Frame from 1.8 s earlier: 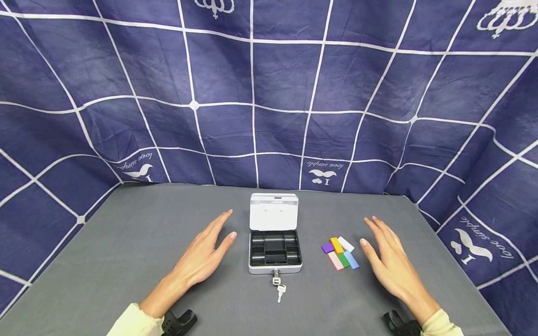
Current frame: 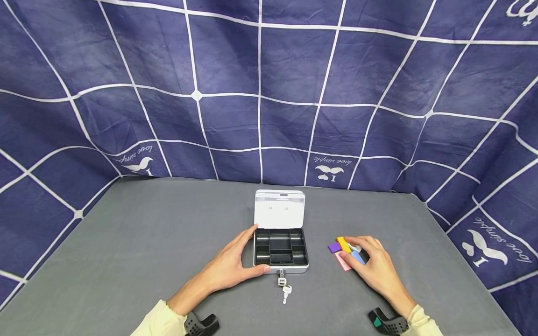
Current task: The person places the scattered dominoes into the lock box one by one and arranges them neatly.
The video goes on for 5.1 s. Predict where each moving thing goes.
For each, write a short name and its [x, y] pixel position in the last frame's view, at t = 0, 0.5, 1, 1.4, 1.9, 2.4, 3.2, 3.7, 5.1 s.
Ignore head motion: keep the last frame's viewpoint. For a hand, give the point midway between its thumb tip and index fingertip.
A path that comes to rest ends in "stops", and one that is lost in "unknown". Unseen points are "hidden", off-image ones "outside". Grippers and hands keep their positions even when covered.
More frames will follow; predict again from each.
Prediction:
orange domino: [343, 245] [343, 244] [343, 242] [342, 238] [330, 228] [319, 223] [303, 225] [289, 230] [280, 238]
right hand: [343, 250] [345, 249] [346, 249] [346, 245] [333, 235] [322, 228] [304, 228] [289, 235] [281, 240]

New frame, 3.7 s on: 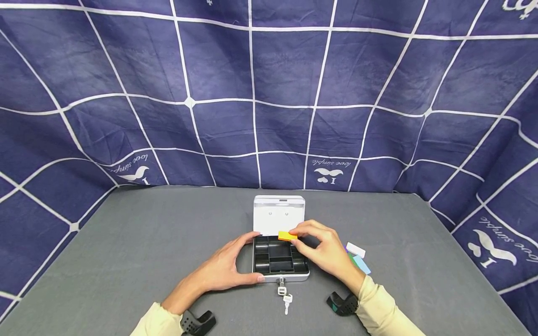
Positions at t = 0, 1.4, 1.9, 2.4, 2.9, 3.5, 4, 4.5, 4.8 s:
orange domino: [288, 236] [279, 244] [279, 249] stops
right hand: [288, 241] [280, 247] [281, 247] [286, 246] [298, 250] [320, 244] [337, 241] [344, 241] [347, 242]

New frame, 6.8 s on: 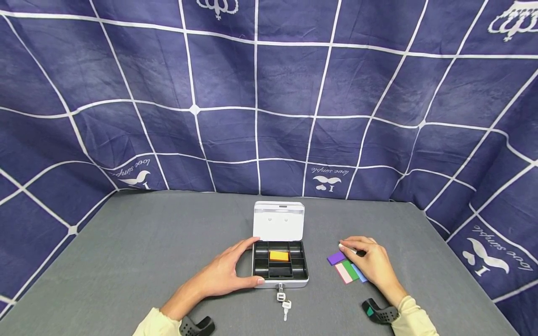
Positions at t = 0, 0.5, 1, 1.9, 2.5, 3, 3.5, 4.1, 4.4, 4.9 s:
white domino: [347, 246] [342, 244] [342, 241] [340, 240] [337, 236] [328, 238] [315, 243] [303, 245] [291, 244] [285, 246]
right hand: [341, 249] [340, 246] [345, 247] [344, 245] [342, 241] [331, 244] [317, 248] [305, 251] [294, 250] [285, 251]

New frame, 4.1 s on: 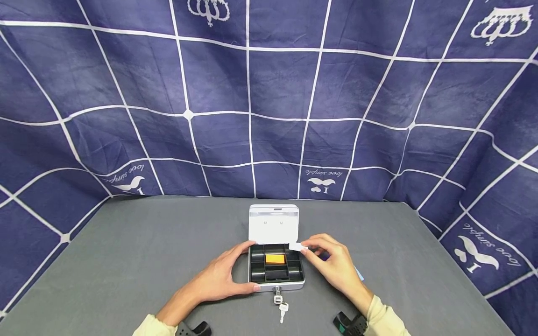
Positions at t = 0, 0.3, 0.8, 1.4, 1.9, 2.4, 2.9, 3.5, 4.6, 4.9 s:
white domino: [298, 246] [287, 246] [280, 248] [277, 250] [275, 249] [274, 252] stops
right hand: [300, 252] [290, 251] [280, 253] [276, 254] [276, 255] [274, 256] [275, 257] [283, 257] [294, 265] [300, 262]

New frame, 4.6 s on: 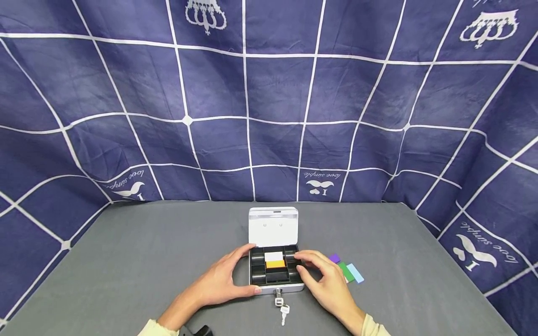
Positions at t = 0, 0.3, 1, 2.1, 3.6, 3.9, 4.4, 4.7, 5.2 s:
purple domino: [334, 259] [334, 259] [334, 259] [334, 259] [330, 261] [328, 261] [329, 262] [326, 264] [318, 258]
right hand: [294, 266] [299, 264] [321, 253] [321, 260] [316, 261] stops

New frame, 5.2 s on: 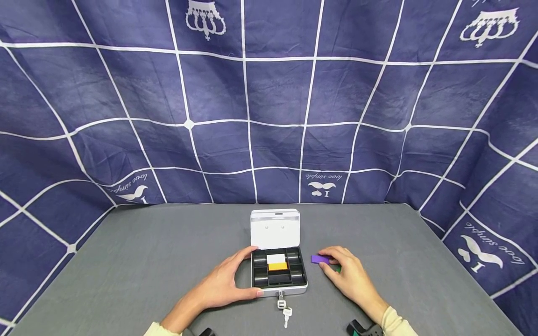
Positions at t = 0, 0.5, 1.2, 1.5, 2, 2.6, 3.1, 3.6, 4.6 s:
purple domino: [320, 259] [320, 258] [313, 252] [306, 252] [299, 250] [285, 251] [280, 253] [278, 254] [274, 256]
right hand: [319, 262] [318, 262] [314, 257] [306, 257] [298, 255] [283, 256] [278, 258] [277, 258] [274, 260]

